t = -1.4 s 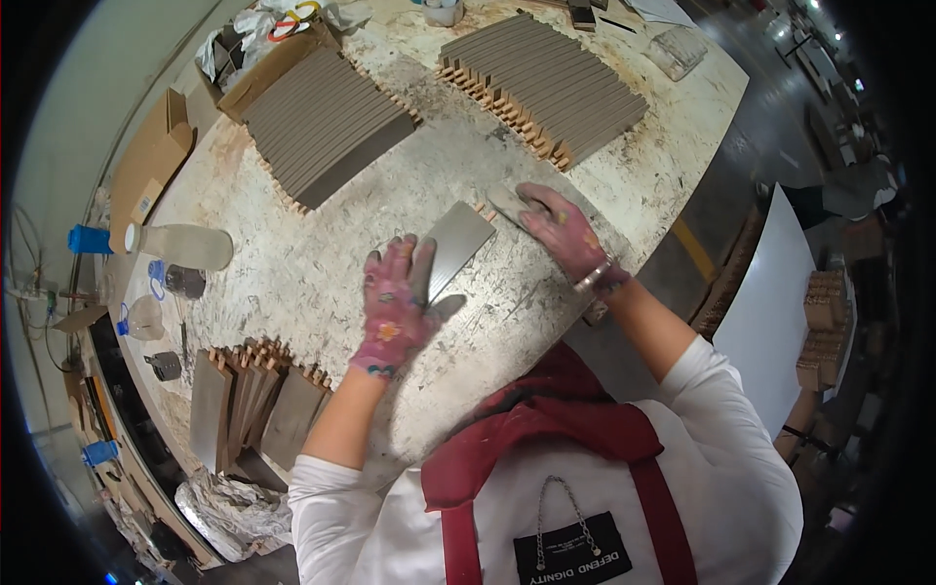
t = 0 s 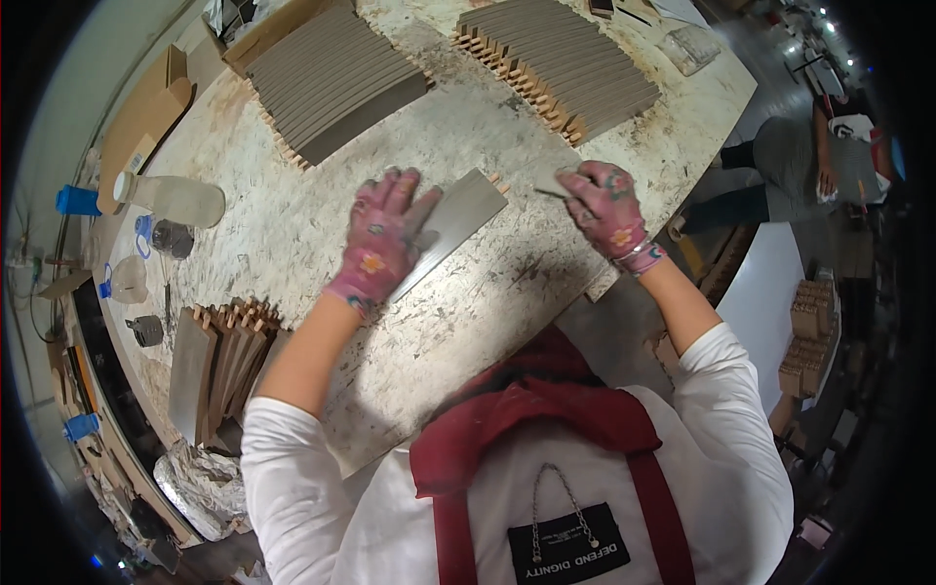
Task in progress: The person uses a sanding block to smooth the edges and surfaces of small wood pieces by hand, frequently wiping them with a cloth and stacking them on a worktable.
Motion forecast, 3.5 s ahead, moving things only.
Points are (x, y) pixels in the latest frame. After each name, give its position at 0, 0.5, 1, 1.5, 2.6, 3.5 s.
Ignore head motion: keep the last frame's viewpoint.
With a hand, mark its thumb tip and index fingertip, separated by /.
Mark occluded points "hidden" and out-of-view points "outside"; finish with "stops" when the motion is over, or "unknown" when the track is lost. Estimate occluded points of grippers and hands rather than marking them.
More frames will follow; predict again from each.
gray wood panel with dowels: (442, 234) (436, 234) (431, 234) (456, 224) (466, 271) (448, 281)
thin sanding block: (554, 189) (551, 174) (547, 159) (543, 143) (424, 317) (449, 207)
left hand: (437, 235)/(437, 192) (497, 266)/(487, 240) (390, 299)/(360, 245) (420, 256)/(455, 215) (505, 323)/(495, 289) (448, 334)/(403, 301)
right hand: (570, 195)/(559, 176) (379, 279)/(371, 258) (493, 180)/(490, 145) (561, 154)/(553, 132) (463, 316)/(430, 300) (457, 192)/(446, 167)

